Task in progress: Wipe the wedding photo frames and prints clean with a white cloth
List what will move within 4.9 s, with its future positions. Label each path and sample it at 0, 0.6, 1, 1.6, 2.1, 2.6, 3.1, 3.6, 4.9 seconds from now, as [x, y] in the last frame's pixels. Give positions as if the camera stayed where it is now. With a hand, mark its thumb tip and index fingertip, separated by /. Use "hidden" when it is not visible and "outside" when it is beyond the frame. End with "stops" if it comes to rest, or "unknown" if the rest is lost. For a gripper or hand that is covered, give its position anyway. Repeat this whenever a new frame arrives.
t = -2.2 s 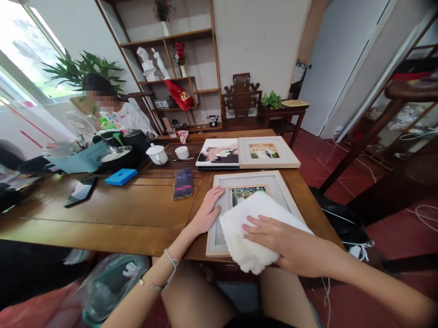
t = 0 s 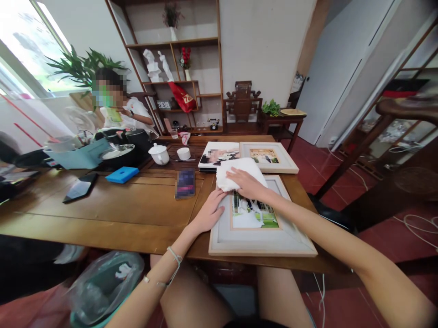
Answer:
white cloth: [240, 174] [248, 170] [246, 179] [266, 195] [257, 188] [258, 218] [263, 191] [266, 183] [250, 233]
right hand: [243, 187]/[228, 177] [253, 181]/[239, 173] [251, 191]/[237, 187] [269, 210]/[251, 198] [255, 202]/[246, 192] [271, 237]/[245, 223] [260, 207]/[248, 194] [264, 194]/[253, 180] [250, 251]/[234, 237]

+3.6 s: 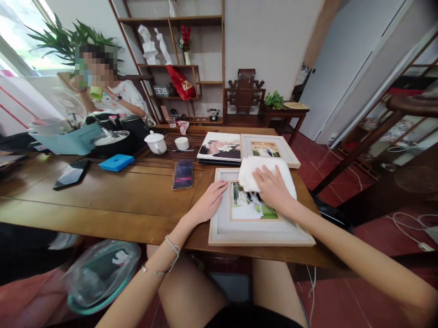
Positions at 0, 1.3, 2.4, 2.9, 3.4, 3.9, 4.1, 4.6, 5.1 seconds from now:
white cloth: [267, 177] [249, 226] [277, 180] [251, 224] [261, 198] [276, 220] [287, 198] [267, 221] [271, 232]
right hand: [264, 188]/[254, 173] [248, 244]/[233, 230] [276, 194]/[265, 178] [252, 245]/[234, 219] [256, 215]/[247, 194] [286, 244]/[260, 218] [292, 222]/[274, 201] [285, 249]/[254, 222] [286, 259]/[254, 229]

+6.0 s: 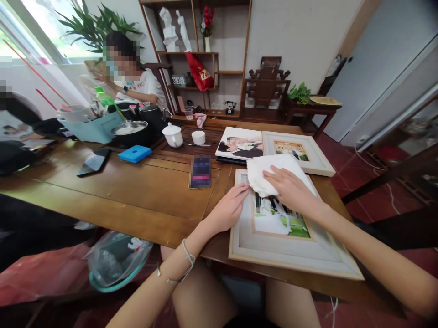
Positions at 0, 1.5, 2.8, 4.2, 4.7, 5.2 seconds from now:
white cloth: [278, 176] [280, 248] [303, 175] [313, 200] [285, 202] [284, 177]
right hand: [282, 191]/[263, 178] [289, 274]/[256, 241] [306, 193]/[293, 175] [321, 226]/[303, 206] [287, 222]/[266, 199] [294, 187]/[280, 179]

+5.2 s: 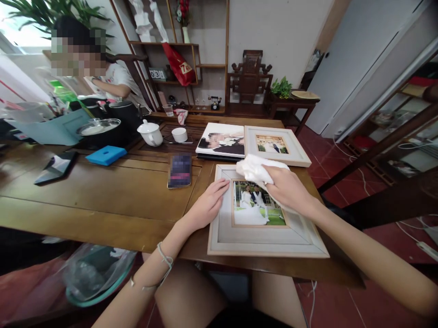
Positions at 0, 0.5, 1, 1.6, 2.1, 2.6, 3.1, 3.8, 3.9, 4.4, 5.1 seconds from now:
white cloth: [260, 170] [225, 171] [250, 196] [258, 194] [253, 225] [277, 173] [258, 234] [268, 259] [266, 236] [291, 181] [287, 186]
right hand: [269, 180]/[258, 173] [233, 179]/[215, 172] [242, 217]/[237, 206] [277, 207]/[250, 197] [247, 233]/[245, 230] [276, 186]/[262, 169] [266, 248]/[241, 230] [299, 272]/[280, 260] [296, 245]/[275, 232] [296, 198]/[280, 181] [282, 194]/[271, 184]

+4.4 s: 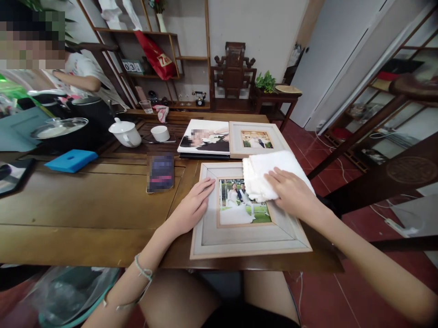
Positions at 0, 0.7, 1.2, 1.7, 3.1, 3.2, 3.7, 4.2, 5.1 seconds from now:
white cloth: [275, 177] [271, 182] [290, 235] [267, 163] [247, 226] [236, 227] [247, 196] [225, 169] [240, 178]
right hand: [280, 194]/[265, 178] [267, 191]/[256, 182] [295, 246]/[272, 241] [267, 177]/[257, 169] [243, 246]/[229, 228] [228, 248]/[219, 229] [244, 211]/[233, 201] [229, 184]/[211, 176] [245, 190]/[226, 185]

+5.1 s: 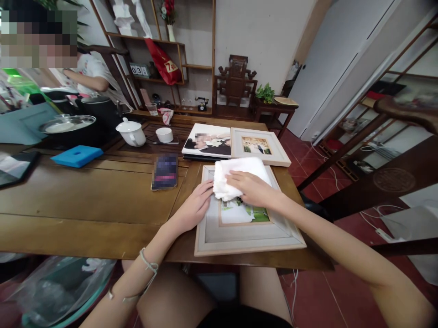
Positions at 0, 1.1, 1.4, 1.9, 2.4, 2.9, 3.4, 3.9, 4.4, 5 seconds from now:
white cloth: [241, 179] [258, 213] [258, 194] [253, 203] [261, 181] [235, 228] [265, 170] [255, 217] [267, 177] [266, 182]
right hand: [245, 190]/[228, 184] [270, 230]/[241, 219] [266, 213]/[245, 194] [250, 226]/[239, 204] [258, 197]/[248, 184] [231, 249]/[221, 225] [265, 186]/[254, 170] [267, 236]/[243, 220] [276, 192]/[261, 181] [273, 195]/[257, 184]

